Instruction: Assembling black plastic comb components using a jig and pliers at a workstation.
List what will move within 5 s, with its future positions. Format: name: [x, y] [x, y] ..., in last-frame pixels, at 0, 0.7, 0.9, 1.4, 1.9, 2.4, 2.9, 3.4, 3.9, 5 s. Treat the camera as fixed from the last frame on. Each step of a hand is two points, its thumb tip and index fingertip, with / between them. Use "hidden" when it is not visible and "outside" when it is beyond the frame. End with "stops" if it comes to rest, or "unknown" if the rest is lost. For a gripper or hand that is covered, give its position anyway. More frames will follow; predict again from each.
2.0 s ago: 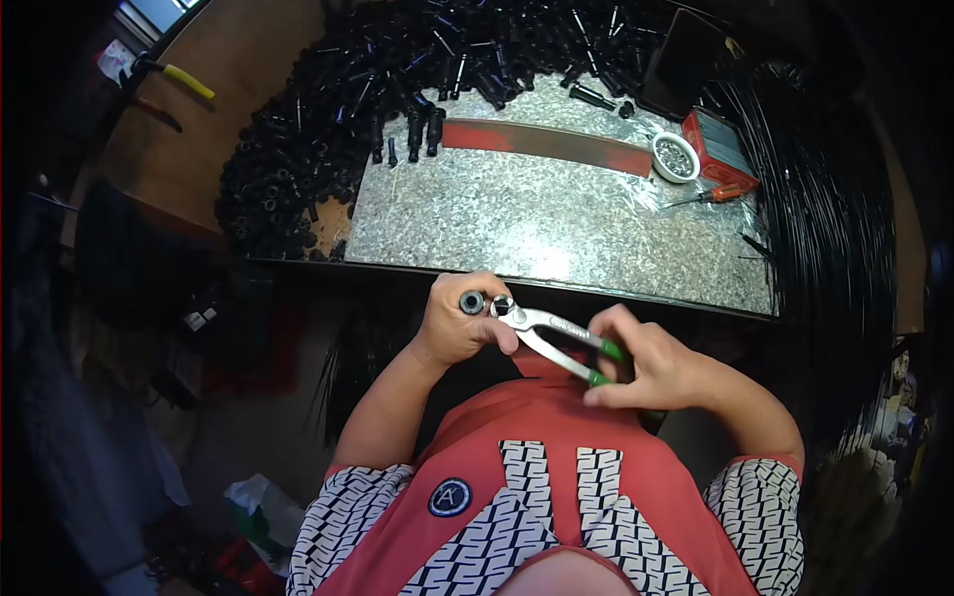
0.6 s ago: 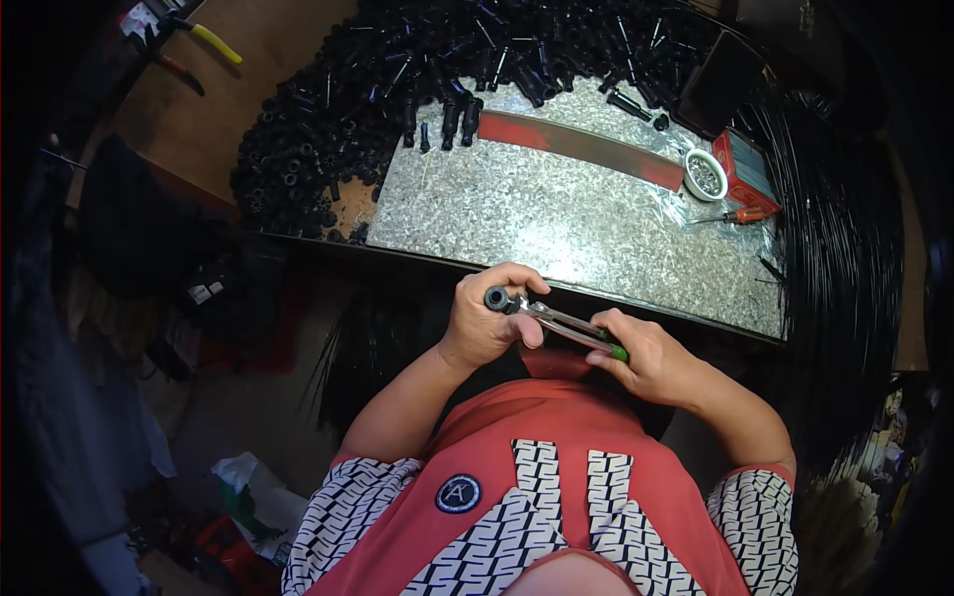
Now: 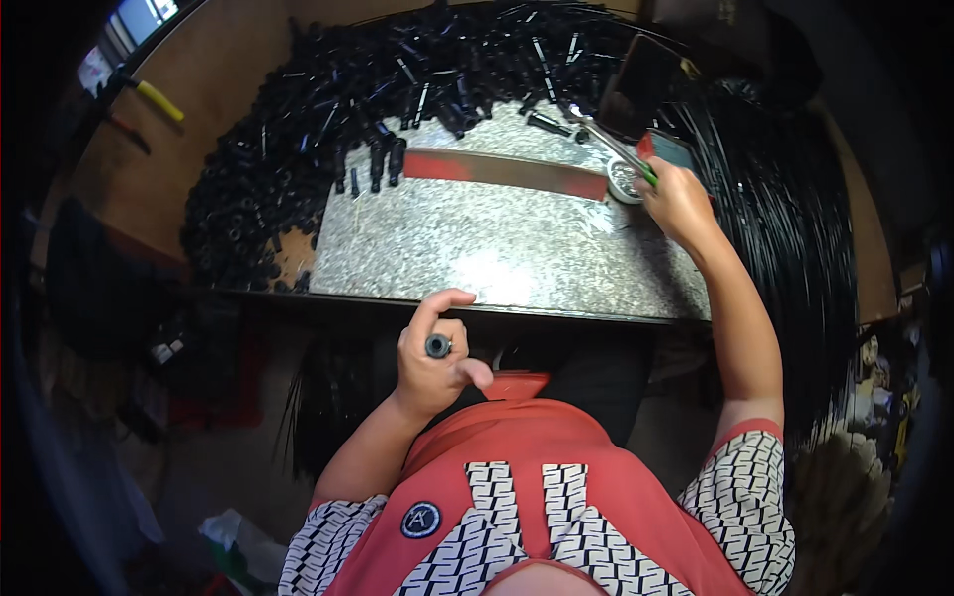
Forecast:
green-handled end-cutting pliers: [616, 146] [608, 135] [614, 129] [538, 302] [532, 272] [489, 235] [420, 287] [411, 289] [420, 290] [490, 282]
black rib assembly with round plastic hub: [437, 346] [499, 360] [465, 346] [474, 344] [462, 349] [448, 354] [445, 343] [429, 348] [427, 348] [400, 335]
left hand: [490, 382]/[467, 299] [556, 401]/[511, 304] [535, 378]/[477, 289] [543, 381]/[485, 281] [524, 384]/[476, 298] [497, 386]/[469, 290] [465, 375]/[435, 272] [445, 384]/[428, 278] [449, 379]/[425, 281] [445, 381]/[419, 267]
right hand: [641, 183]/[646, 175] [632, 160]/[635, 153] [617, 176]/[613, 170] [504, 347]/[493, 331] [501, 327]/[499, 319] [486, 304]/[488, 295] [464, 345]/[466, 335] [454, 350]/[452, 334] [454, 353]/[447, 334] [496, 359]/[502, 323]

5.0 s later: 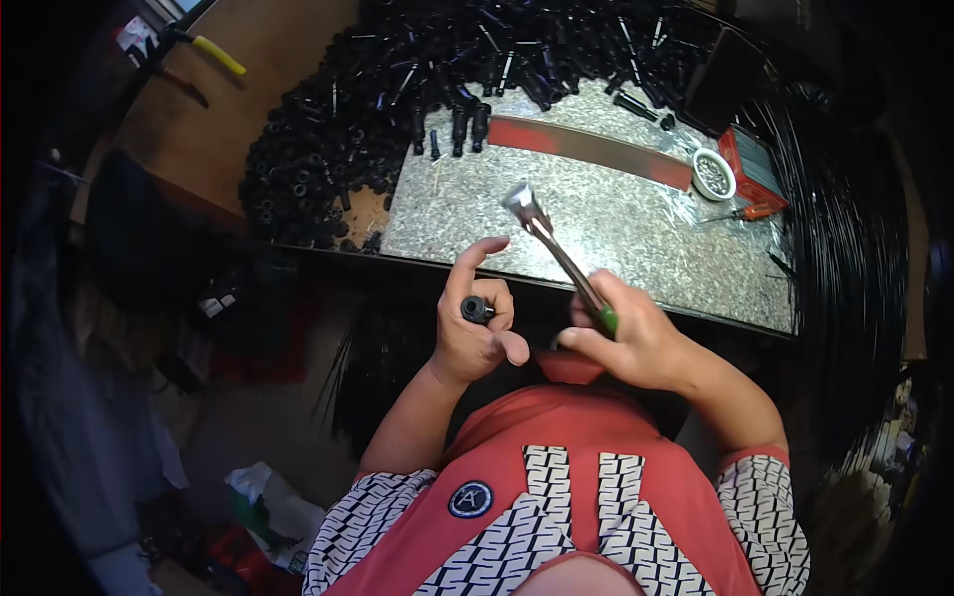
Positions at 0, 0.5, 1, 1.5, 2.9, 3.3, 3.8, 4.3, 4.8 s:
green-handled end-cutting pliers: [563, 261] [581, 321] [588, 322] [595, 328] [697, 248] stops
black rib assembly with round plastic hub: [475, 308] [495, 302] [506, 308] [501, 309] [245, 332] hidden hidden hidden hidden
bunch of thin black ribs: hidden hidden hidden hidden hidden hidden [826, 187] [854, 182] [901, 191]
left hand: [522, 363]/[498, 239] [561, 349]/[531, 247] [578, 348]/[538, 252] [570, 362]/[536, 252] [207, 322]/[254, 270] [399, 304]/[381, 292] [430, 304]/[424, 307] stops
right hand: [570, 343]/[579, 305] [639, 338]/[620, 287] [651, 329]/[628, 287] [659, 339]/[631, 297] [785, 242]/[812, 216] [794, 228]/[805, 228] [820, 208]/[828, 218] [869, 215]/[872, 200] [912, 217]/[914, 219]

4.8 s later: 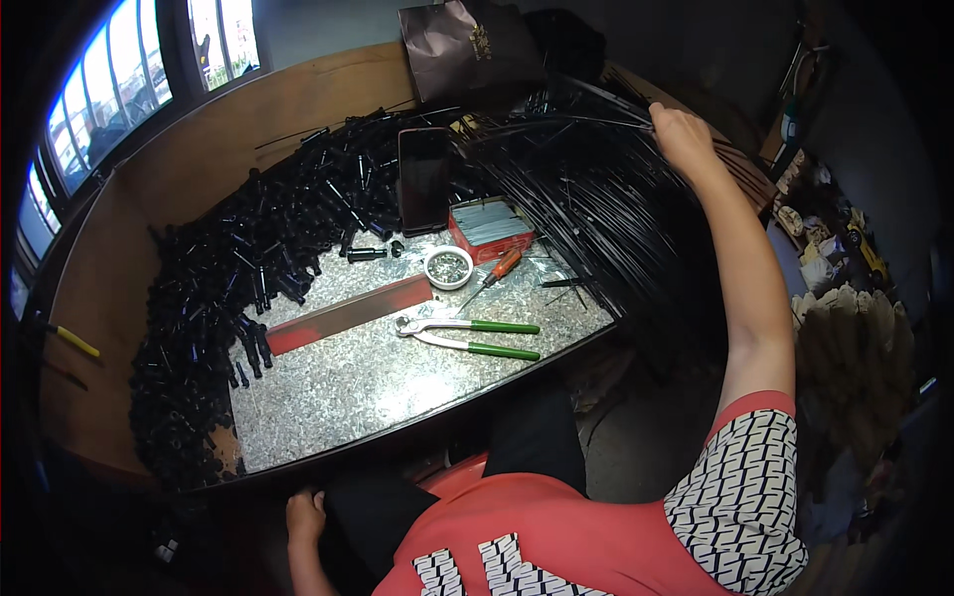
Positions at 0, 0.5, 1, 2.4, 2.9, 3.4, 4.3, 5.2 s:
bunch of thin black ribs: [634, 119] [630, 90] [489, 131] [241, 276] [236, 318] [289, 346] [308, 370] [369, 327]
left hand: [320, 495]/[316, 494] [326, 487]/[321, 486] [337, 321]/[245, 249] [322, 274]/[179, 254] [188, 272]/[159, 264] [240, 279]/[235, 271] [256, 294]/[254, 269] [379, 293]/[371, 257]
right hand: [658, 128]/[661, 127] [637, 105]/[654, 109] [525, 153]/[542, 143] [300, 281]/[260, 221] [359, 344]/[315, 296] [401, 426]/[381, 370] [644, 192]/[649, 193] [400, 276]/[407, 283]

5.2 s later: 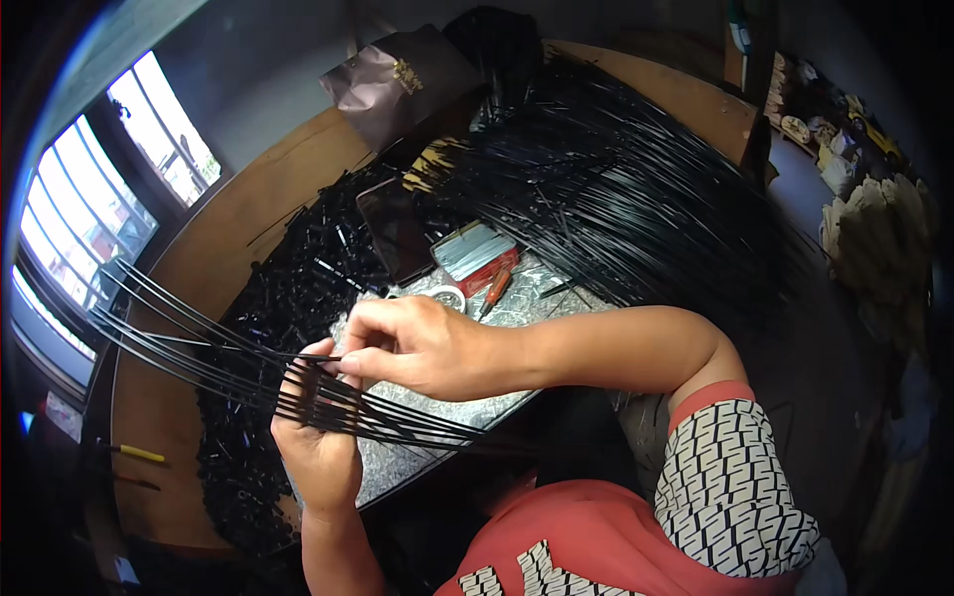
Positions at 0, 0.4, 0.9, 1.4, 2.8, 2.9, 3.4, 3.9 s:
bunch of thin black ribs: [343, 408] [292, 367] [392, 458] [409, 419] [400, 427] [400, 427] [395, 425] [391, 423]
left hand: [347, 376]/[332, 347] [275, 325]/[277, 307] [405, 474]/[397, 423] [452, 479]/[433, 435] [446, 476]/[417, 419] [450, 474]/[417, 420] unknown
right hand: [348, 364]/[365, 362] [417, 452]/[431, 458] [480, 474]/[482, 472] [509, 472]/[505, 462] [486, 234]/[484, 234] [483, 229]/[481, 228] [406, 320]/[391, 318] [392, 341]/[372, 337]

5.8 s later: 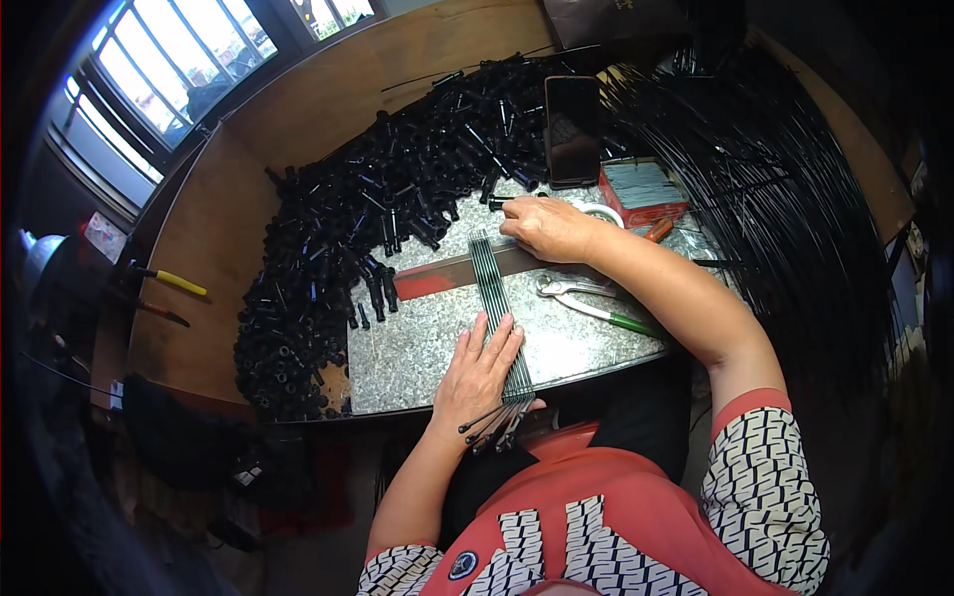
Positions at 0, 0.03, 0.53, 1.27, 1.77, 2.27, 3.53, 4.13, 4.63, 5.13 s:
right hand: [520, 235]/[510, 230] [519, 234]/[510, 230] [535, 207]/[526, 201] [653, 172]/[651, 170] [536, 227]/[513, 219] [531, 228]/[506, 219] [521, 230]/[495, 222] [514, 230]/[490, 224] stops

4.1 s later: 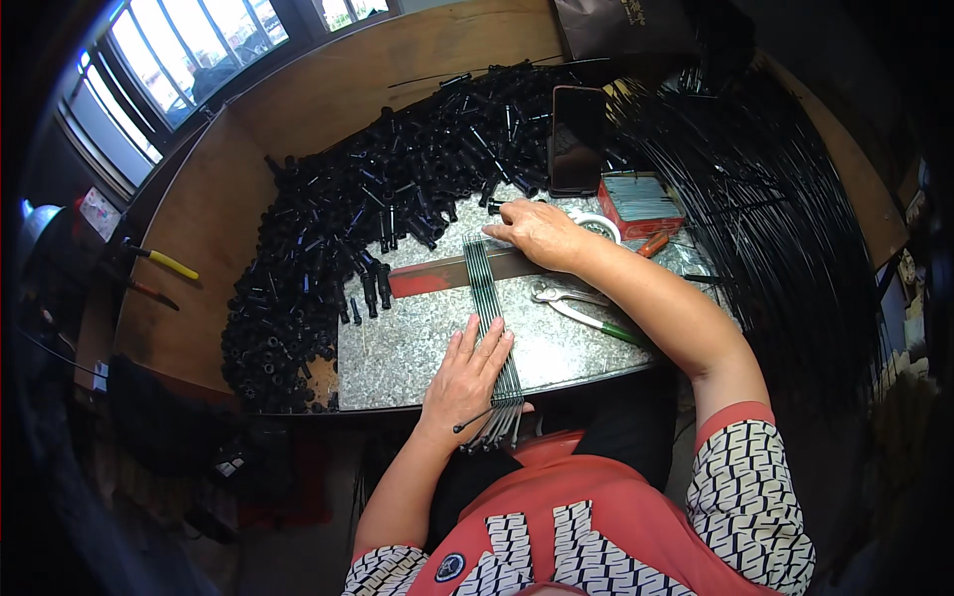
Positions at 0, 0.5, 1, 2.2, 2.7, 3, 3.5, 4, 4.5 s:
bunch of thin black ribs: hidden hidden hidden [486, 360] [486, 358] [484, 357] [492, 351] [490, 350] [490, 329]
short thin metal wire: hidden hidden hidden hidden [531, 374] [524, 376] [536, 379] [507, 395] [478, 410]
right hand: [512, 235]/[488, 228] [508, 235]/[483, 228] [509, 238]/[480, 229] [647, 183]/[654, 180] [608, 357]/[570, 352] [604, 367]/[560, 356] [607, 360]/[577, 344] [594, 402]/[552, 386] [523, 412]/[509, 393]

